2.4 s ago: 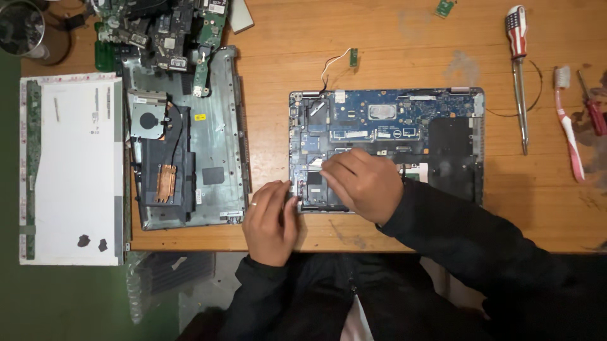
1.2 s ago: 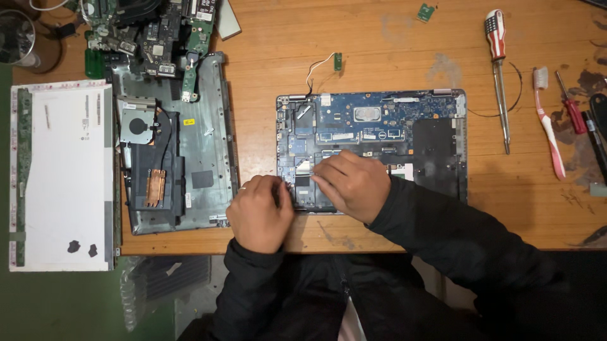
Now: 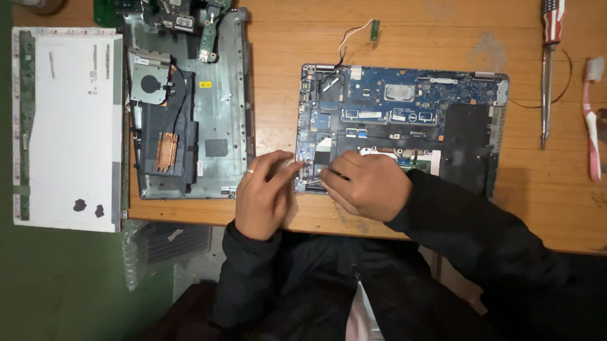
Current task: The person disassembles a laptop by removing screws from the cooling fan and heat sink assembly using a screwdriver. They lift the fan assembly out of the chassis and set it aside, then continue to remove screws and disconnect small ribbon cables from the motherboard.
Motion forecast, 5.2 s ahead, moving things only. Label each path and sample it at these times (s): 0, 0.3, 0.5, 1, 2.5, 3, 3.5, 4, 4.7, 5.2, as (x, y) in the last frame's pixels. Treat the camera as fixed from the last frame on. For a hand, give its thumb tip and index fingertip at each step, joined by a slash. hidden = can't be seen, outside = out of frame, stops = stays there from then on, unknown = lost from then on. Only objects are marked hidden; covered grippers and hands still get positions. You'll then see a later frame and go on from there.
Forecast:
metal tweezers: (334, 174) (336, 176) (335, 175) (334, 180) (339, 157) (340, 154) (388, 130) (373, 154) (356, 180) (358, 180)
thin metal pry tool: hidden hidden hidden hidden hidden hidden (421, 151) (394, 181) (375, 196) (374, 195)
small white ribbon cable: (313, 184) (313, 184) (313, 184) (316, 187) hidden (211, 153) (219, 155) stops
left hand: (284, 182)/(298, 162) (287, 180)/(299, 165) (287, 180)/(297, 165) (290, 179)/(299, 165) (259, 157)/(257, 158) (195, 161)/(191, 162) (280, 187)/(278, 184) (304, 173)/(306, 161) (310, 162)/(302, 164) (314, 167)/(308, 167)
right hand: (328, 187)/(325, 174) (330, 188)/(325, 175) (332, 191)/(327, 177) (331, 191)/(326, 178) (344, 158)/(342, 152) (345, 156)/(344, 148) (403, 141)/(399, 140) (379, 181)/(374, 175) (354, 191)/(353, 182) (351, 190)/(351, 181)

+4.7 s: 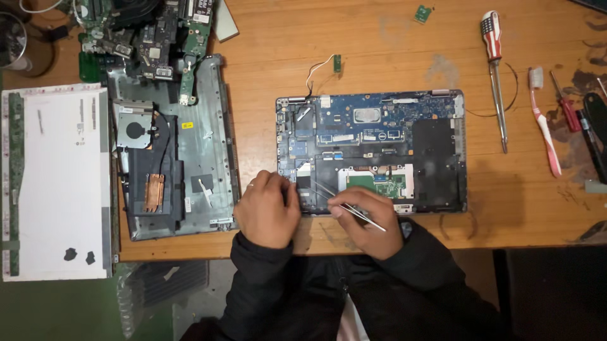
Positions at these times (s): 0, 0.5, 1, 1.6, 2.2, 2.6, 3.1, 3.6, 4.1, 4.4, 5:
metal tweezers: (336, 199) (339, 198) (334, 200) (333, 197) (333, 195) (336, 195) (477, 192) hidden hidden hidden (493, 134)
thin metal pry tool: (356, 212) (354, 211) (351, 212) (351, 212) (351, 210) (353, 211) (483, 179) (505, 151) (510, 130) (511, 127) (505, 99)
left hand: (292, 186)/(285, 189) (295, 190)/(290, 191) (295, 192)/(290, 190) (297, 192)/(291, 190) (281, 221)/(272, 214) (298, 227)/(293, 218) (287, 219)/(285, 214) (287, 211)/(282, 206) (233, 151)/(226, 155) (271, 102)/(261, 104) (298, 89)/(292, 91)
right hand: (335, 209)/(333, 201) (333, 209)/(331, 200) (330, 208)/(328, 199) (331, 206)/(330, 199) (332, 205)/(330, 195) (335, 205)/(333, 196) (443, 179)/(475, 155) (486, 159)/(480, 152) (508, 147)/(496, 142) (508, 145)/(496, 140) (512, 148)/(505, 140)

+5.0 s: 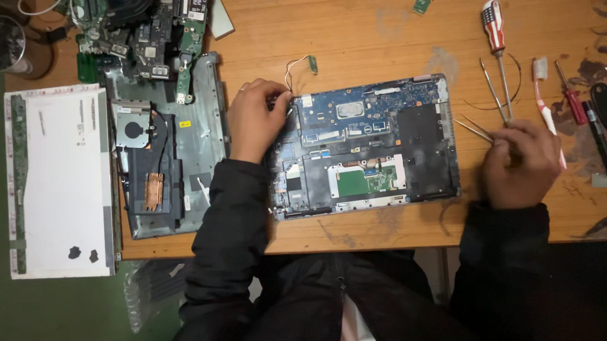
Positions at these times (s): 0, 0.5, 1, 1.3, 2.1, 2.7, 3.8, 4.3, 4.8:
stars-and-stripes screwdriver: (500, 61) (500, 61) (499, 51) (501, 58) (513, 90) (514, 125) (504, 146) (509, 144) (497, 137)
metal tweezers: (482, 134) (497, 120) stops
left hand: (288, 94)/(282, 96) (290, 84)/(285, 89) (293, 87)/(286, 90) (285, 80)/(275, 75) (300, 94)/(292, 88) (301, 97)/(292, 89) (453, 152)/(454, 149) (456, 152)/(452, 149) (465, 151)/(455, 144)
right hand: (507, 146)/(499, 138) (533, 116)/(536, 107) (515, 68)/(518, 67) (588, 50)/(590, 44) (465, 114)/(467, 119) (460, 141)/(478, 140) (468, 151)/(493, 133) (503, 156)/(478, 135) (474, 151)/(485, 138)

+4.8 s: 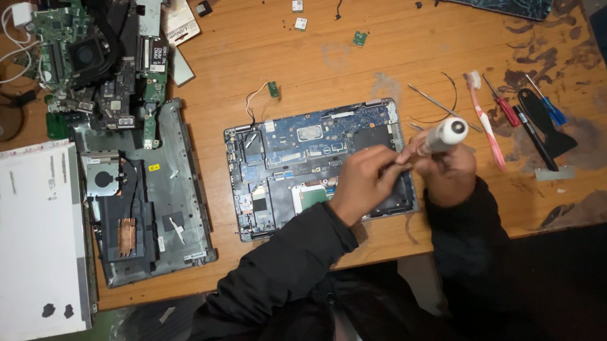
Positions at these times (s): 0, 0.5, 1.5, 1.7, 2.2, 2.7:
stars-and-stripes screwdriver: (424, 150) (427, 152) (502, 152) (471, 171) (458, 185) (454, 187)
left hand: (408, 165)/(399, 159) (409, 167)/(398, 159) (389, 171)/(390, 167) (394, 179)/(400, 172) (411, 199)/(414, 192) (408, 199)/(407, 194)
right hand: (412, 164)/(421, 151) (407, 160)/(420, 150) (459, 164)/(450, 158) (441, 175)/(434, 179) (435, 182)/(426, 186) (433, 200)/(444, 181)

